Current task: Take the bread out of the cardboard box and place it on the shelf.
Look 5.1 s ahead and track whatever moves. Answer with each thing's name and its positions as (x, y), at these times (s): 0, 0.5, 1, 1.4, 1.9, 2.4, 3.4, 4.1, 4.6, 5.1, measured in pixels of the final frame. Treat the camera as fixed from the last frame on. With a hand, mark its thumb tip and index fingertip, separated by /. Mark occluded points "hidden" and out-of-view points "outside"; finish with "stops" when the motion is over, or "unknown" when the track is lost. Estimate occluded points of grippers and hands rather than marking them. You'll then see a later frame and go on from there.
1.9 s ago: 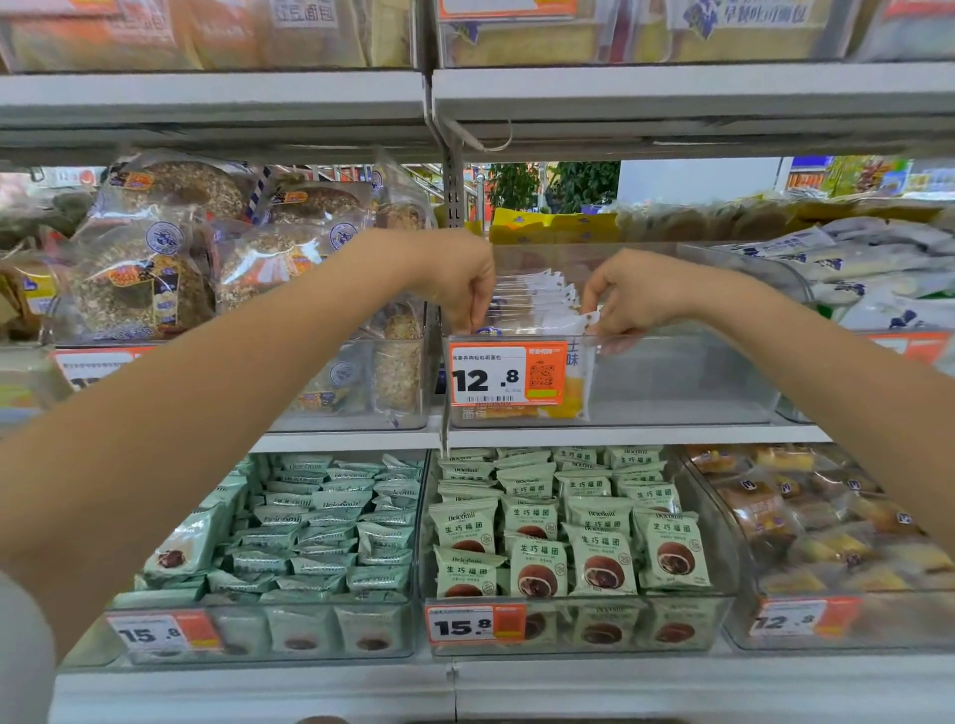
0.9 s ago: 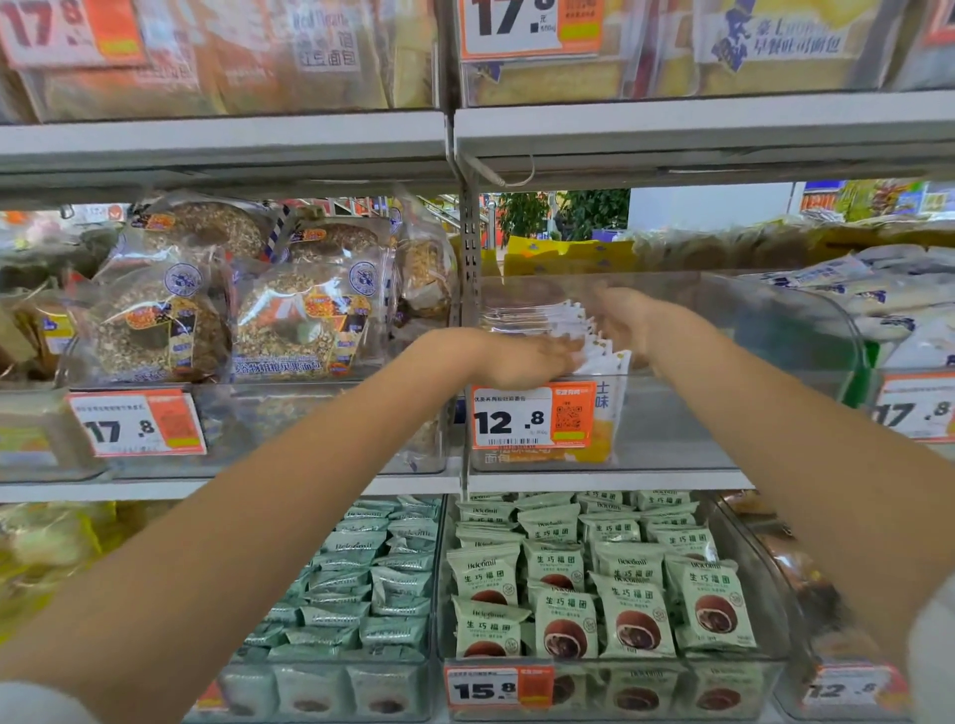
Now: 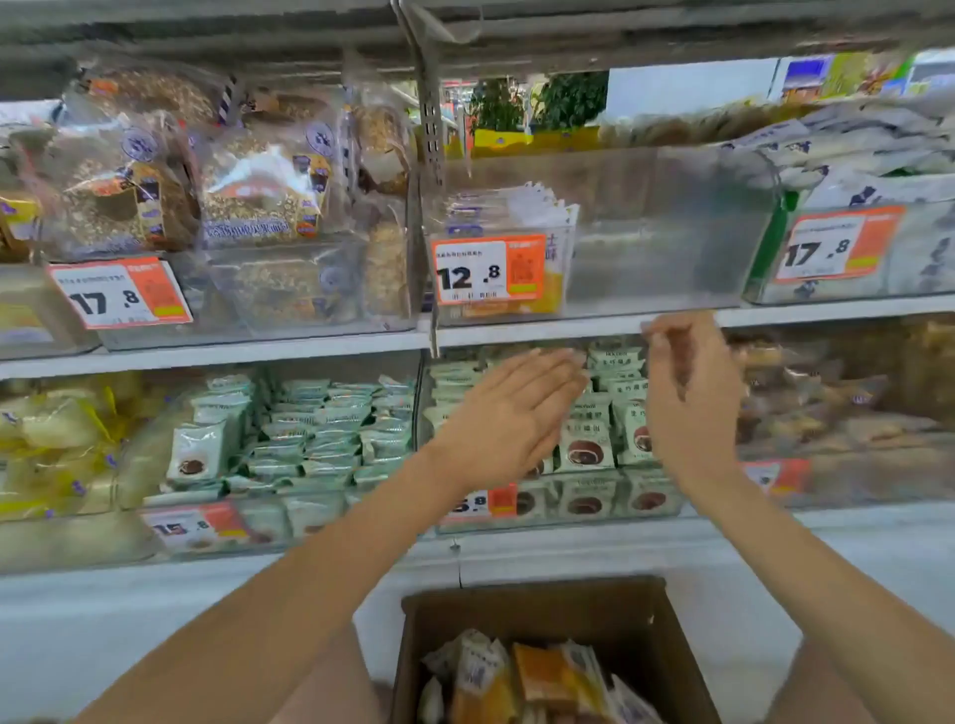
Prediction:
orange and white bread packet: hidden outside outside outside (571, 687) (615, 471) (594, 217) stops
left hand: (560, 412)/(572, 376) outside outside outside outside/(546, 670) (586, 473)/(568, 460) (517, 207)/(513, 227) (516, 205)/(514, 226) (526, 203)/(507, 238) (545, 538)/(570, 489)
right hand: (657, 330)/(646, 325) outside/(628, 721) outside (616, 721)/outside (615, 702)/(631, 660) (600, 492)/(604, 449) (581, 230)/(591, 197) (561, 205)/(568, 174) (610, 135)/(602, 123) (607, 577)/(591, 557)

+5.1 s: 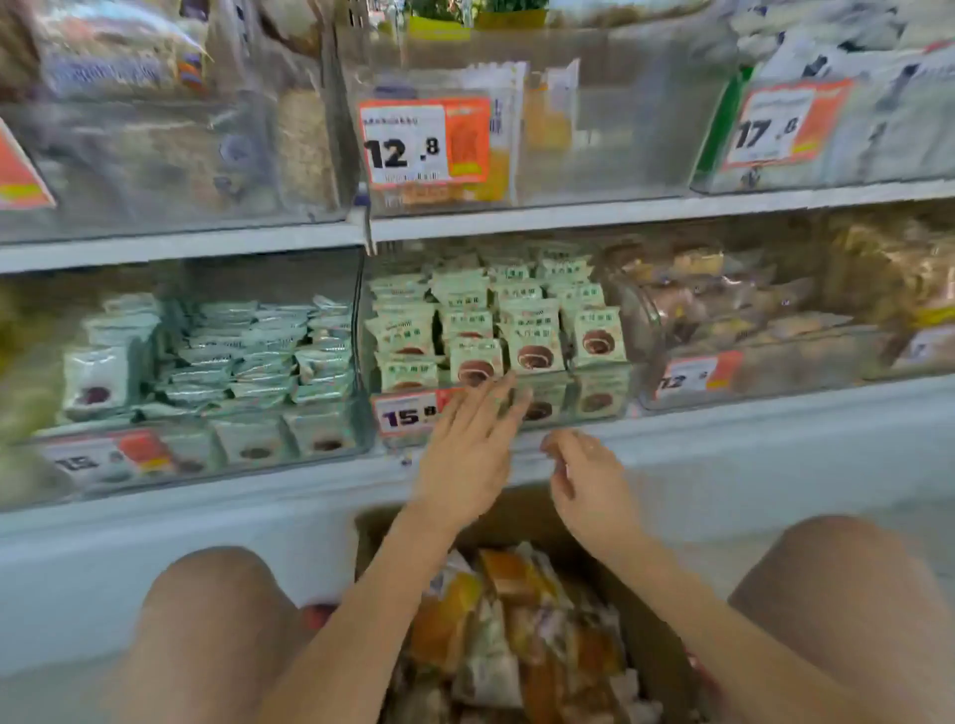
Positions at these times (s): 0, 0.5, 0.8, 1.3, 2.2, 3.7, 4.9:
orange and white bread packet: hidden (588, 657) (586, 656) (585, 658) (552, 644) (541, 111) hidden
left hand: (497, 439)/(521, 390) (458, 706)/(467, 667) (451, 711)/(453, 707) (448, 714)/(453, 710) (523, 622)/(512, 599) (491, 109)/(489, 75) (510, 531)/(514, 515)
right hand: (558, 471)/(543, 455) (604, 714)/(595, 671) outside/(607, 696) (624, 696)/(622, 684) (545, 615)/(543, 588) (520, 106)/(515, 72) (551, 515)/(538, 515)

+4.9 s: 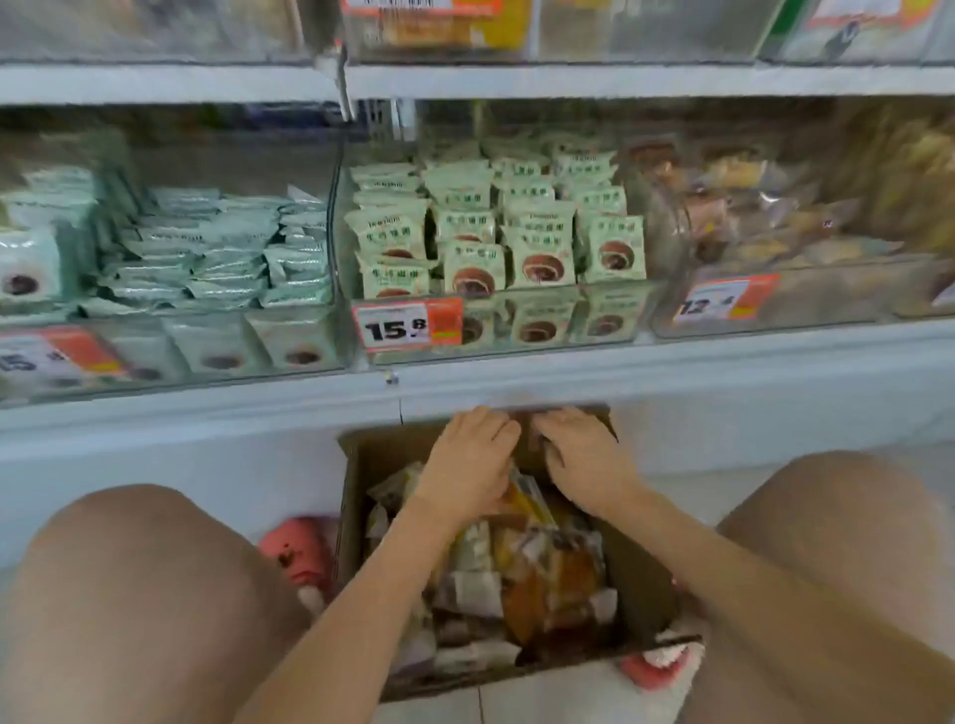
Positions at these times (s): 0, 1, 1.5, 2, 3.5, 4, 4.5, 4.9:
orange and white bread packet: (522, 500) (461, 512) (445, 510) (532, 185) outside outside hidden hidden
left hand: (502, 456)/(508, 441) (449, 499)/(452, 522) (443, 486)/(439, 468) (317, 7)/(363, 91) outside (502, 395)/(514, 357) (445, 578)/(445, 546) (442, 585)/(440, 568)
right hand: (547, 442)/(533, 442) (468, 521)/(472, 496) (451, 483)/(445, 427) (552, 203)/(597, 173) outside (558, 349)/(536, 352) (503, 555)/(505, 539) (462, 552)/(483, 519)

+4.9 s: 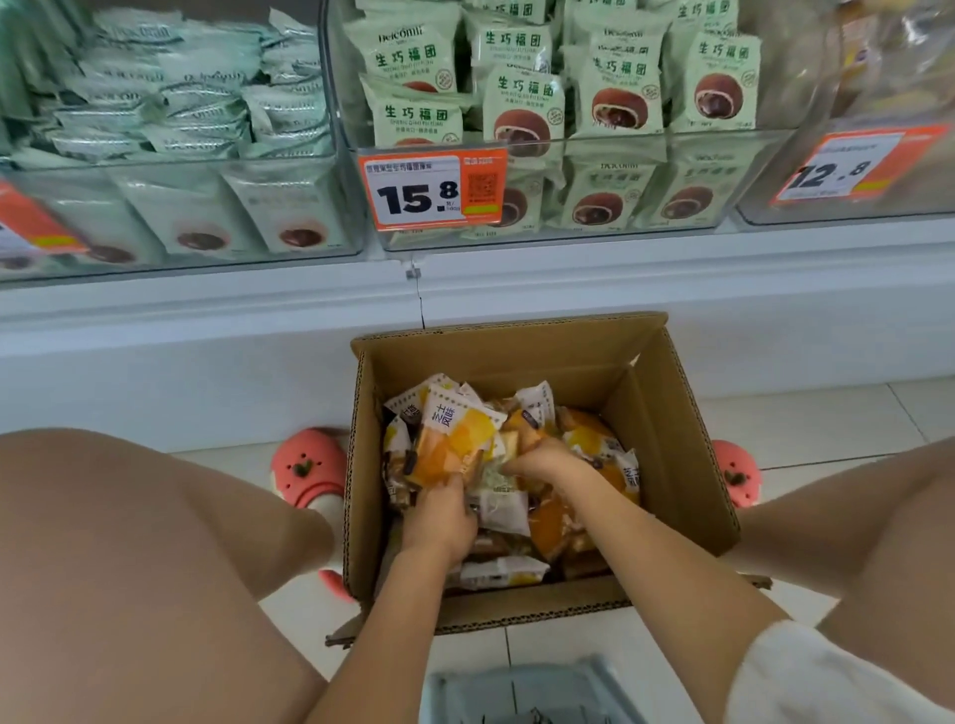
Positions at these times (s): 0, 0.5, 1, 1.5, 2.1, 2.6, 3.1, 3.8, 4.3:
orange and white bread packet: (522, 443) (549, 448) (488, 459) (552, 431) hidden outside outside outside outside
left hand: (469, 500)/(465, 483) (490, 438)/(513, 465) (450, 409)/(520, 402) (528, 421)/(539, 405) unknown
right hand: (489, 467)/(511, 435) (546, 439)/(560, 427) (519, 461)/(537, 415) (574, 417)/(578, 394) unknown

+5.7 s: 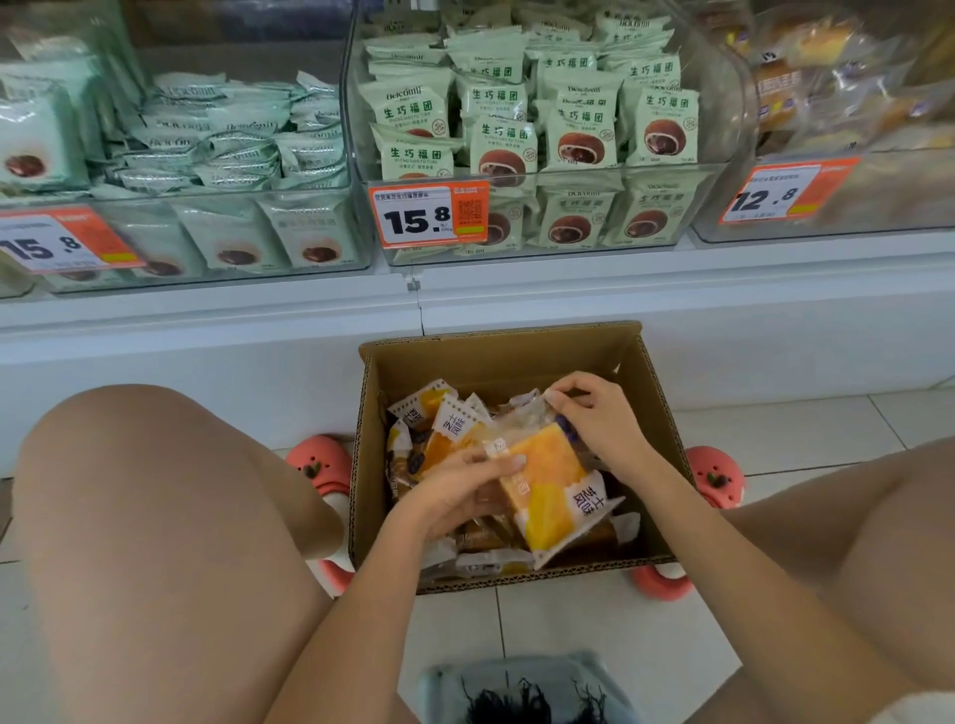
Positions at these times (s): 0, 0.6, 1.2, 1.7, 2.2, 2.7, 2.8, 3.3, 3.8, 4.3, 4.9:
orange and white bread packet: (549, 482) (485, 424) (467, 387) (514, 177) outside outside outside outside outside stops
left hand: (530, 465)/(520, 459) (518, 452)/(510, 424) (501, 398)/(495, 383) (559, 129)/(523, 148) outside outside outside outside outside outside (478, 277)/(487, 265)
right hand: (549, 390)/(543, 396) (520, 435)/(512, 424) (541, 371)/(531, 377) (570, 127)/(553, 84) unknown

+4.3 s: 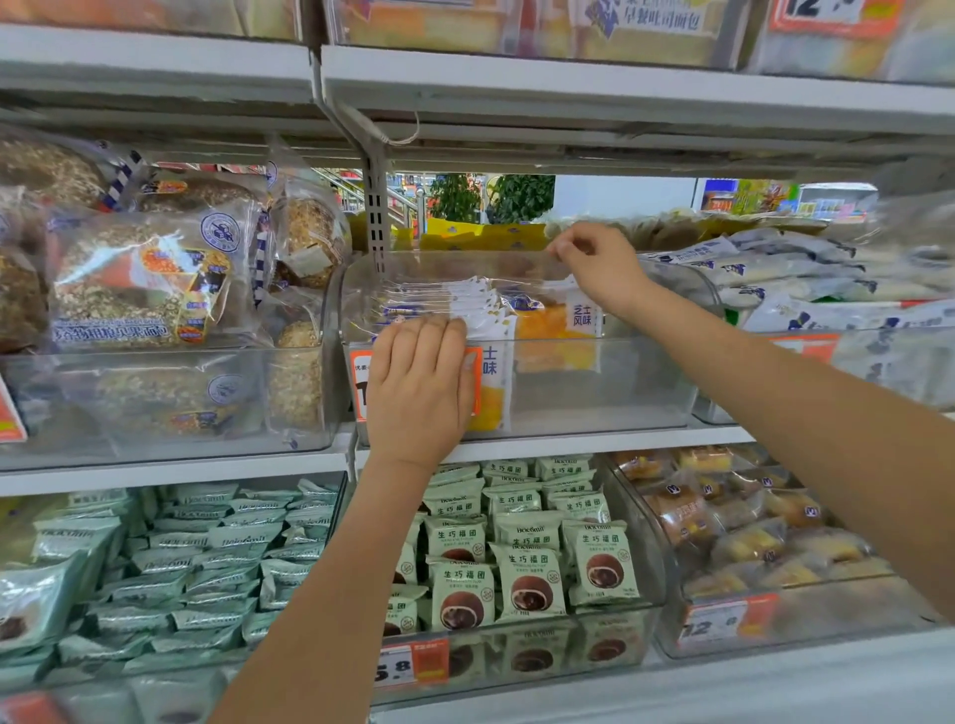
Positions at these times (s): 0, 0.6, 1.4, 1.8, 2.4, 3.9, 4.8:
orange and white bread packet: hidden outside outside outside outside (557, 331) (560, 333)
left hand: (462, 343)/(447, 320) outside outside outside outside (476, 319)/(468, 295) (476, 321)/(467, 291)
right hand: (560, 239)/(547, 249) outside outside outside outside (551, 337)/(568, 286) (597, 281)/(604, 260)

